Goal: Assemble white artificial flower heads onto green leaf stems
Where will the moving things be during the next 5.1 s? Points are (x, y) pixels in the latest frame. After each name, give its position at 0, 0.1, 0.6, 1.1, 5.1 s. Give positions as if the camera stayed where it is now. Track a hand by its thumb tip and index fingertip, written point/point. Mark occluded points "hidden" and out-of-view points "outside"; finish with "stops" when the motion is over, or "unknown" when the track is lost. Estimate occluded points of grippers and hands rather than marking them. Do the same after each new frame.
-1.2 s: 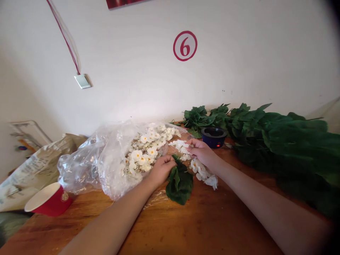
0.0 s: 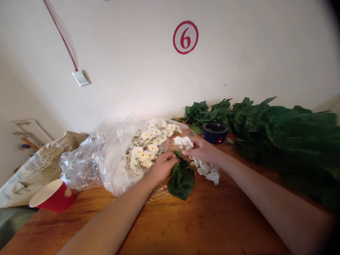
green leaf stem with white flowers: (184, 174) (184, 175) (184, 175) (184, 176) (174, 141)
left hand: (179, 160)/(176, 164) (179, 160)/(177, 164) (179, 162)/(177, 167) (177, 162)/(178, 166) (166, 149)/(168, 150)
right hand: (184, 153)/(180, 145) (183, 154)/(180, 147) (184, 156)/(189, 156) (184, 156)/(190, 158) (157, 184)/(163, 193)

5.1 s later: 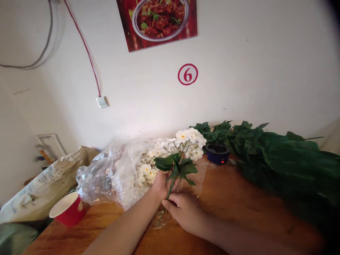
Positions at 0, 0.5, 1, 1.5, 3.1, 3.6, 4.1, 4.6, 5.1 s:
green leaf stem with white flowers: (180, 160) (177, 141) (194, 128) (176, 134) hidden hidden hidden hidden hidden
green leaf stem: hidden hidden hidden hidden hidden hidden (277, 139) (283, 122) (275, 79)
left hand: (172, 167)/(175, 168) (174, 165)/(176, 169) (175, 168)/(174, 171) (176, 167)/(175, 173) (174, 170)/(172, 173) (176, 170)/(175, 171) (178, 171)/(176, 173) stops
right hand: (164, 201)/(170, 211) (172, 185)/(177, 194) (183, 171)/(182, 177) (184, 171)/(181, 176) outside (331, 123)/(323, 127) (336, 123)/(332, 129) (339, 125)/(333, 127) (334, 107)/(333, 105)

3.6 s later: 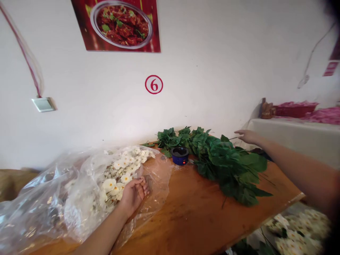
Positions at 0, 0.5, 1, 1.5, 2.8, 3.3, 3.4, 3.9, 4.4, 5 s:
green leaf stem: hidden (218, 142) (220, 131) (211, 102) (150, 161) (162, 179) (162, 181) (161, 187) (159, 185) (163, 186)
left hand: (143, 181)/(143, 183) (146, 182)/(144, 185) (146, 182)/(144, 186) (146, 183)/(144, 187) (150, 185)/(142, 198) (150, 196)/(146, 203) (151, 197)/(148, 203) (151, 202)/(156, 190) (147, 196)/(153, 191) (144, 179)/(146, 176)
right hand: (239, 132)/(236, 134) (242, 131)/(241, 135) (243, 132)/(241, 133) (237, 124)/(237, 122) (170, 166)/(168, 168) (171, 160)/(166, 158) (168, 161)/(164, 161) (163, 168)/(160, 168) (164, 167)/(161, 166) (167, 169)/(170, 162)

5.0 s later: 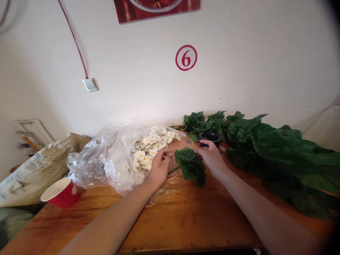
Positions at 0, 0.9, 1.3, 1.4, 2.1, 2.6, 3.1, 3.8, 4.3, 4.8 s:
bunch of white flower heads: hidden (158, 146) (158, 144) (159, 145) (187, 152) (178, 153) (180, 166) (181, 166) (176, 165) (178, 166)
left hand: (170, 154)/(172, 152) (159, 153)/(160, 150) (157, 145)/(158, 149) (154, 142)/(156, 145) (181, 174)/(184, 169) (179, 162)/(176, 172) unknown
right hand: (195, 149)/(198, 143) (199, 145)/(200, 139) (199, 144)/(200, 139) (199, 144)/(200, 139) (192, 153)/(184, 147) (188, 157)/(183, 153) (175, 182)/(173, 167) (181, 173)/(178, 168) (179, 176)/(177, 170) (183, 176)/(173, 159)

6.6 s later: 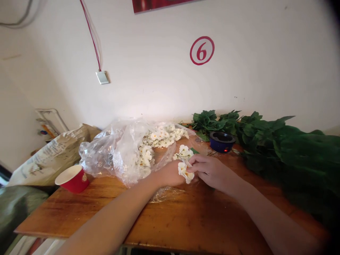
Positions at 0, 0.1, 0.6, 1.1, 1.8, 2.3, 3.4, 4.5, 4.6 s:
green leaf stem: (203, 166) (203, 166) (203, 166) (203, 166) (203, 166) (206, 165) (208, 164) (216, 173) (216, 174)
small white flower sprig: (185, 172) (186, 175) (183, 173) (205, 145) (215, 136) (215, 126) (222, 129) (212, 130) (211, 130)
left hand: (196, 178)/(194, 179) (197, 183)/(194, 184) (195, 185)/(190, 183) (184, 159)/(180, 150) (179, 153)/(178, 149) (191, 171)/(186, 172) (189, 171)/(184, 171) (191, 163)/(196, 154) (188, 158)/(195, 163)
right hand: (197, 170)/(187, 176) (197, 171)/(188, 178) (190, 172)/(181, 175) (208, 148)/(209, 149) (218, 138)/(219, 138) (220, 127)/(217, 129) (227, 130)/(224, 133) (215, 131)/(215, 130) (214, 132)/(214, 131)

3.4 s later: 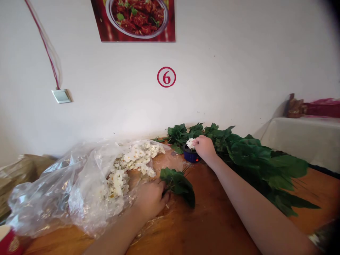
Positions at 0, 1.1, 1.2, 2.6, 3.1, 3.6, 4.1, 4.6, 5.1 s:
green leaf stem: (177, 185) (177, 197) (176, 199) (173, 201) (173, 201) (170, 203) (170, 205) (167, 206) (165, 205)
small white flower sprig: (191, 143) (183, 145) (183, 145) (178, 156) (177, 160) (180, 169) (178, 174) (174, 177) (178, 173)
left hand: (168, 192)/(163, 193) (167, 184)/(171, 173) (163, 179)/(171, 182) (169, 179)/(167, 185) (170, 181)/(168, 187) (169, 183)/(169, 189) (169, 185)/(168, 193) (167, 187)/(168, 193) (168, 185)/(168, 191)
right hand: (195, 143)/(193, 146) (185, 146)/(186, 145) (185, 147)/(185, 145) (181, 157)/(183, 158) (180, 161)/(182, 160) (178, 174)/(178, 175) (178, 178)/(178, 179) (178, 182)/(176, 185) (176, 173)/(178, 175)

